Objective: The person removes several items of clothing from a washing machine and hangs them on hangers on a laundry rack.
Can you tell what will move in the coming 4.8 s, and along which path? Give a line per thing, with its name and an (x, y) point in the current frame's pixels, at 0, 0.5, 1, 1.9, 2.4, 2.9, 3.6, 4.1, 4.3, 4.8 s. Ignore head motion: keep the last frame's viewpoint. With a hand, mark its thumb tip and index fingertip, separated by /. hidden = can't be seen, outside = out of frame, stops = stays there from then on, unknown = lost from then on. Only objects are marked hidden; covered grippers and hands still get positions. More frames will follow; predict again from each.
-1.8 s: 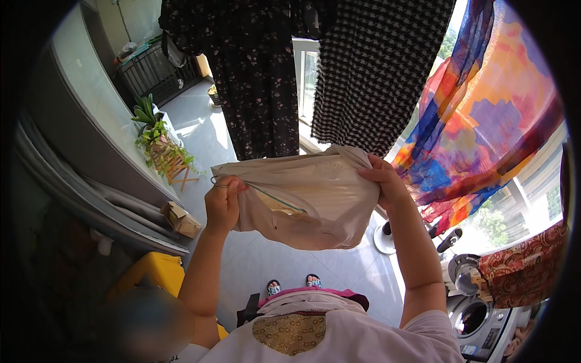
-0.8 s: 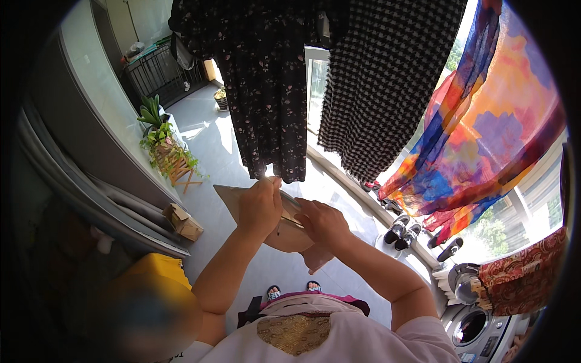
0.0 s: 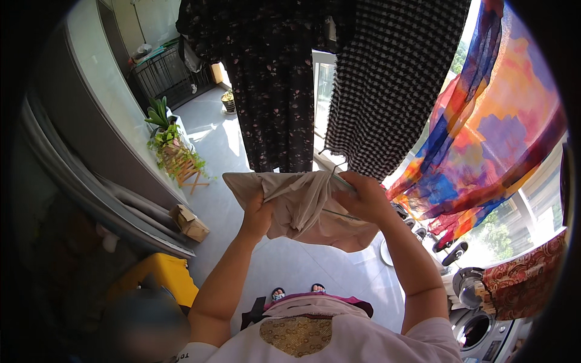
white T-shirt: (301, 211) (305, 220) (269, 204) (321, 234) (313, 227) (299, 217) (288, 218) (287, 226) (284, 233) (294, 232)
teal wire hanger: (338, 189) (341, 196) (362, 196) (319, 200) (294, 172) (269, 195) (233, 174) (221, 182) (253, 186) (289, 178)
left hand: (275, 196)/(280, 183) (255, 185)/(261, 182) (170, 155)/(187, 153) (267, 185)/(265, 167) (280, 171)/(279, 170) (264, 195)/(266, 189) (215, 177)/(216, 171) (206, 186)/(207, 179) (231, 191)/(231, 184) (233, 195)/(234, 189)
right hand: (334, 193)/(336, 182) (337, 182)/(334, 186) (355, 189)/(351, 181) (316, 174)/(319, 194) (364, 183)/(385, 181) (375, 165)/(376, 161) (349, 196)/(365, 176) (369, 155)/(366, 149) (325, 170)/(320, 156) (311, 171)/(312, 168)

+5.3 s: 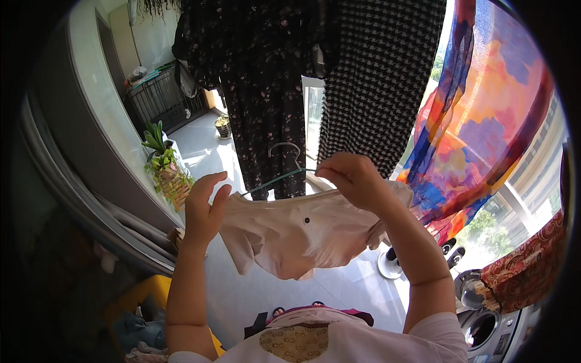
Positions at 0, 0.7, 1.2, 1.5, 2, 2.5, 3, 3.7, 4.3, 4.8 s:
white T-shirt: (300, 236) (263, 194) (273, 143) (281, 69) (275, 30) (294, 43) (284, 47) (239, 27) stops
teal wire hanger: (301, 181) (238, 105) (241, 32) outside outside outside stops
left hand: (230, 191)/(227, 181) (182, 113)/(181, 112) (179, 54)/(170, 43) (184, 20)/(178, 21) (186, 15)/(191, 15) (189, 51)/(192, 52) (229, 102)/(229, 97) outside outside outside
right hand: (325, 170)/(326, 169) (329, 112)/(326, 114) (315, 35)/(319, 39) outside outside outside (294, 103)/(312, 101) (471, 11)/(473, 3) unknown

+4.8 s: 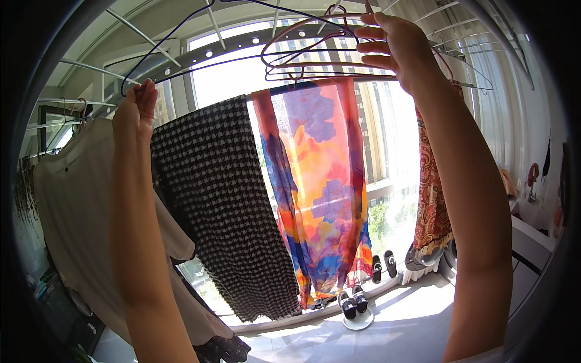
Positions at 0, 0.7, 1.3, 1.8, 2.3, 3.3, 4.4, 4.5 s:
purple wire hanger: (234, 32) (416, 206) (459, 271) (461, 252) (457, 258) (463, 254) (470, 241) (468, 238)
pink bear-print shorts: hidden hidden hidden (476, 226) (473, 236) (468, 251) (484, 234) (487, 233)
left hand: (128, 91)/(139, 86) (325, 209)/(334, 209) (439, 271)/(438, 259) (464, 246)/(460, 251) (453, 255)/(453, 259) (464, 258)/(466, 255) (467, 241)/(468, 243) (471, 241)/(472, 244)
right hand: (377, 15)/(366, 22) (445, 195)/(444, 197) (466, 270)/(465, 273) (480, 254)/(479, 256) (464, 263)/(466, 260) (473, 254)/(467, 254) (484, 242)/(484, 241) (485, 241)/(485, 240)

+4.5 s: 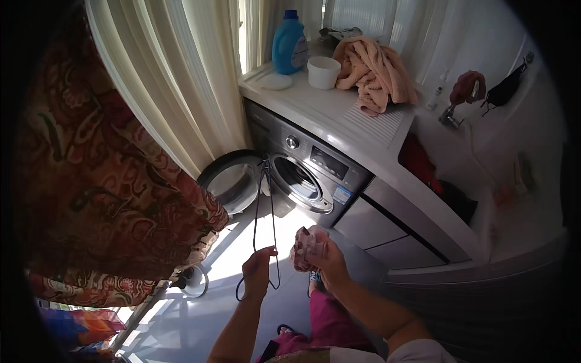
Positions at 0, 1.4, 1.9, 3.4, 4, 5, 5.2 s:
purple wire hanger: (263, 238) (182, 344) (179, 340) (207, 353) outside (267, 346) (271, 312)
pink bear-print shorts: (310, 250) (236, 360) outside (329, 303) outside (298, 351) (286, 352)
left hand: (269, 252)/(274, 250) (174, 347)/(170, 338) (182, 346)/(176, 336) (190, 354)/(197, 346) outside/(233, 353) (239, 320)/(248, 311) (220, 342)/(219, 324)
right hand: (307, 255)/(316, 234) (309, 298)/(296, 290) (285, 305)/(282, 299) (305, 259)/(303, 249) (256, 351)/(246, 336) (279, 347)/(326, 322) (294, 297)/(332, 292)

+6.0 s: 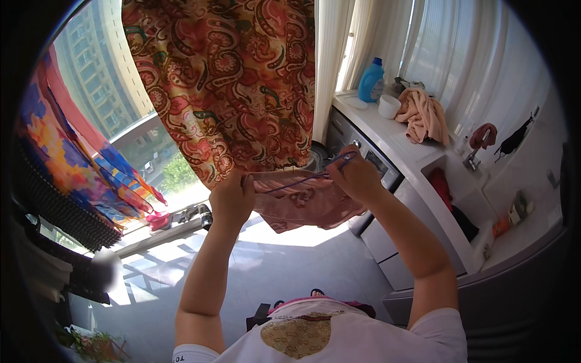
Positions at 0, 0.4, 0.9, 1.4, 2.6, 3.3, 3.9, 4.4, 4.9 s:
purple wire hanger: (320, 181) (320, 184) (319, 169) (291, 182) (286, 188) (303, 196) (323, 187) (308, 183) (265, 162)
pink bear-print shorts: (300, 201) (320, 212) (314, 208) (298, 212) (289, 212) (302, 228) (303, 225) (307, 222) (287, 210)
left hand: (249, 177)/(242, 182) (282, 187)/(265, 180) (296, 183)/(294, 180) (251, 198)/(254, 186) (245, 194)/(250, 186) (261, 215)/(258, 212) (222, 203)/(223, 203) (267, 187)/(265, 180) (218, 175)/(218, 166)
right hand: (331, 164)/(342, 173) (321, 165)/(331, 171) (315, 181)/(338, 170) (357, 173)/(355, 171) (344, 177)/(341, 174) (306, 190)/(329, 187) (335, 174)/(343, 180) (319, 168)/(320, 164) (370, 172)/(368, 174)

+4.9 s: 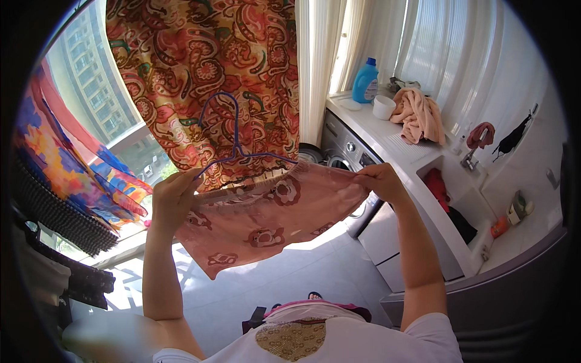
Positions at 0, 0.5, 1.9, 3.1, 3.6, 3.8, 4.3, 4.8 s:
purple wire hanger: (243, 169) (238, 184) (37, 280) hidden hidden hidden hidden hidden
pink bear-print shorts: (268, 216) (230, 228) (62, 324) hidden hidden hidden hidden hidden
left hand: (199, 182)/(199, 173) (197, 206)/(195, 195) unknown
right hand: (357, 177)/(356, 178) (276, 177)/(277, 167) (43, 252)/(46, 250) unknown

